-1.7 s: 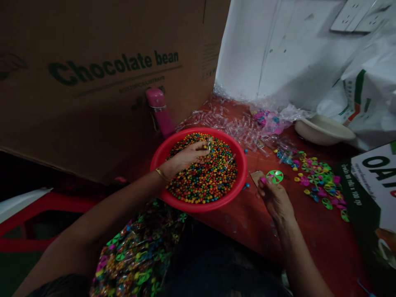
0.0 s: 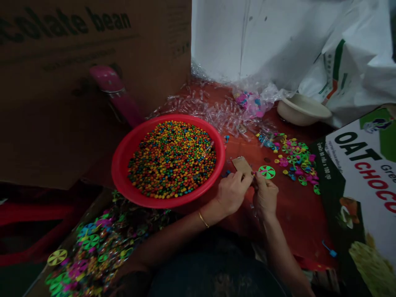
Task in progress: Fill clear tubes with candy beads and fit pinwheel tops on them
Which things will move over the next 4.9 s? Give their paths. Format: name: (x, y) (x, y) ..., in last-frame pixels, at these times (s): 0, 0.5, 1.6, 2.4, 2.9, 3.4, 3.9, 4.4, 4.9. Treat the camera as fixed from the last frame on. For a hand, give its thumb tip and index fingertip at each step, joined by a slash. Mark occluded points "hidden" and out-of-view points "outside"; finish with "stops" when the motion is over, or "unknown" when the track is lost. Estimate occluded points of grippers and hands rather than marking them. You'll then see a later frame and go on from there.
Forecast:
clear tube of candy beads: (240, 185) (244, 192) hidden hidden hidden hidden hidden hidden hidden
clear tube of candy beads: (209, 151) (209, 151) (209, 151) (195, 148) (185, 150) (171, 149) (211, 168) (240, 196) (240, 205)
blue pinwheel top with yellow cap: (284, 163) (284, 163) (284, 163) (284, 163) (284, 163) (264, 164) (266, 167) hidden hidden
left hand: (251, 184)/(251, 183) (249, 193)/(244, 192) unknown
right hand: (259, 174)/(254, 179) (256, 181)/(250, 188) (272, 176)/(273, 174) (269, 182)/(269, 180) (267, 177)/(269, 173) (261, 169)/(262, 162) (265, 170)/(268, 170) (260, 176)/(256, 175) (255, 196)/(252, 190)

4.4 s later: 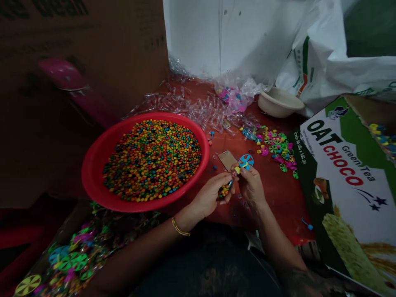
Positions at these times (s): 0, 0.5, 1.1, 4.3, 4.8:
clear tube of candy beads: (225, 189) (227, 197) (223, 194) hidden hidden
blue pinwheel top with yellow cap: (246, 163) (247, 171) (247, 175) hidden hidden
left hand: (232, 176)/(237, 180) (235, 186)/(240, 191) (232, 185)/(233, 188) unknown
right hand: (242, 167)/(239, 167) (239, 186)/(237, 182) (237, 184)/(234, 181) (193, 105)/(195, 99) (195, 136)/(189, 125)

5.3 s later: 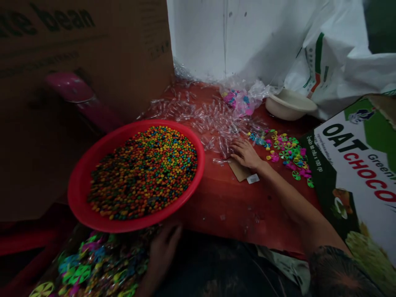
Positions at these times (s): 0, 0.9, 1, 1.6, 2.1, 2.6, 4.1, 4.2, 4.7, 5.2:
bunch of clear tubes: hidden (213, 169) (214, 169) (213, 169) (213, 172) (217, 179) (209, 188) stops
bunch of clear tubes: hidden hidden hidden hidden hidden (260, 165) (243, 148) (233, 144) (237, 147) (242, 151)
right hand: (232, 155)/(230, 147) (229, 151)/(229, 149) (231, 153)/(230, 151) (225, 150)/(229, 148) (226, 179)/(222, 178) (253, 167)/(254, 162) (238, 146)/(240, 144) (230, 148)/(234, 144) (231, 144)/(231, 139) (236, 153)/(234, 150)

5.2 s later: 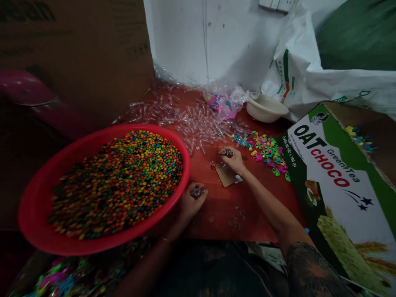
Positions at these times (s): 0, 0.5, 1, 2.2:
bunch of clear tubes: (197, 191) (197, 191) (197, 192) (209, 226)
bunch of clear tubes: (227, 153) (221, 156) (205, 153) (220, 178)
left hand: (206, 190)/(203, 189) (206, 191)/(203, 190) (206, 191)/(204, 190) (211, 224)/(214, 220)
right hand: (221, 155)/(219, 152) (215, 157)/(214, 154) (205, 157)/(202, 153) (211, 182)/(212, 178)

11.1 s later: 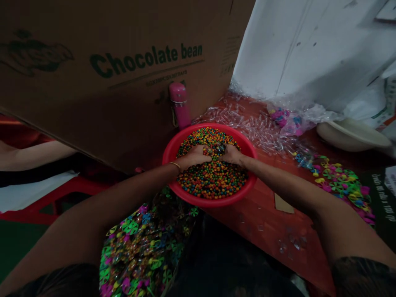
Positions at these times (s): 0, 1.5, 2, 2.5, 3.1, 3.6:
red basin of candy beads: (210, 164) (210, 164) (210, 164) (210, 164) (229, 174) (251, 181)
bunch of clear tubes: (208, 151) (208, 146) (204, 147) (215, 153) (229, 160) (254, 163)
bunch of clear tubes: (221, 149) (225, 147) (222, 148) (233, 151) (247, 156) (275, 165)
left hand: (209, 159)/(210, 155) (211, 157)/(210, 146) (209, 157)/(209, 147) (208, 158)/(210, 158) (228, 169)/(229, 162) (253, 172)/(250, 167)
right hand: (216, 160)/(215, 150) (211, 157)/(211, 148) (221, 158)/(218, 145) (227, 162)/(223, 160) (243, 168)/(238, 159) (266, 176)/(264, 164)

